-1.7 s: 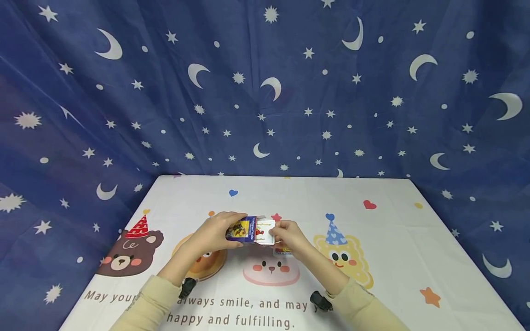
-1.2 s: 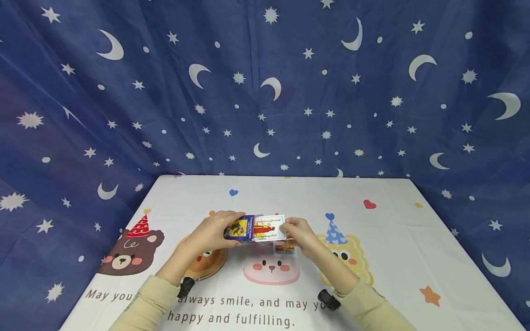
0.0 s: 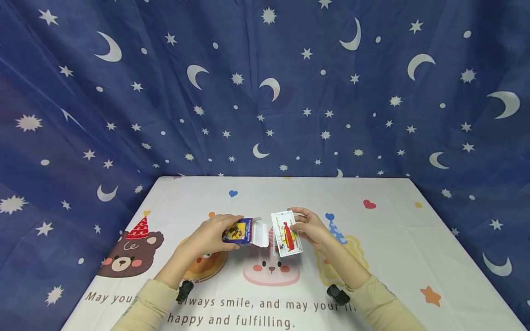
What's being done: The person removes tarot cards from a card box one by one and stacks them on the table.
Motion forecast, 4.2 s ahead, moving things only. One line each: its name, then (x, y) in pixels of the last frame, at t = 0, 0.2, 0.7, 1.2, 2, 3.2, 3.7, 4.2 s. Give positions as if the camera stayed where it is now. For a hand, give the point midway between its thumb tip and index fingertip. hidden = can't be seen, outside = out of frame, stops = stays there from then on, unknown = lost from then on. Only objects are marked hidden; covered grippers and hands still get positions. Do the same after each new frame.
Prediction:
right hand: (289, 219) (289, 217) (291, 217) (293, 216) (294, 217) (292, 222) (293, 225) (294, 228)

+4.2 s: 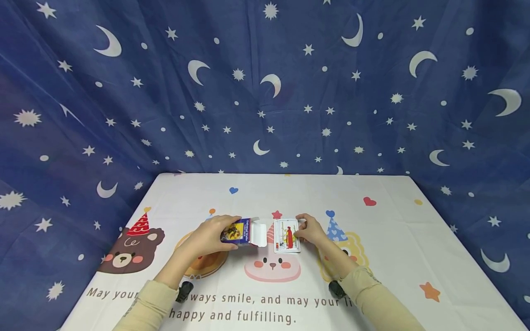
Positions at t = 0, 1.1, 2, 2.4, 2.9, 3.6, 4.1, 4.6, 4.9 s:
right hand: (294, 226) (292, 225) (278, 220) (277, 222) (285, 214) (300, 217) (296, 218) stops

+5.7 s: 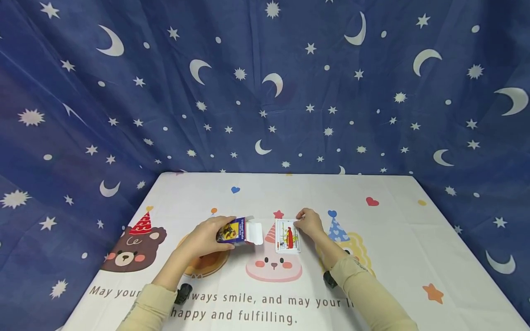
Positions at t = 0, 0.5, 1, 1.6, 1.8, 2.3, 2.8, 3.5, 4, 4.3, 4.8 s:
right hand: (296, 222) (301, 223) (298, 223) (301, 229) (302, 233) (301, 238) (300, 237) (297, 223) stops

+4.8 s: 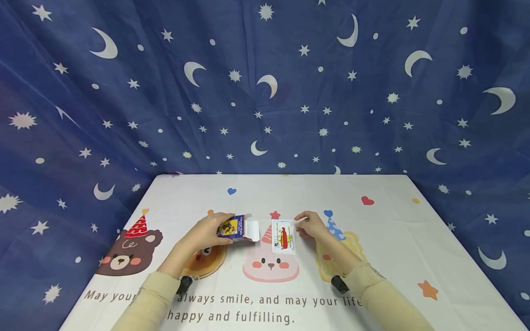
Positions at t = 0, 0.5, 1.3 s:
right hand: (295, 223) (299, 228) (305, 226)

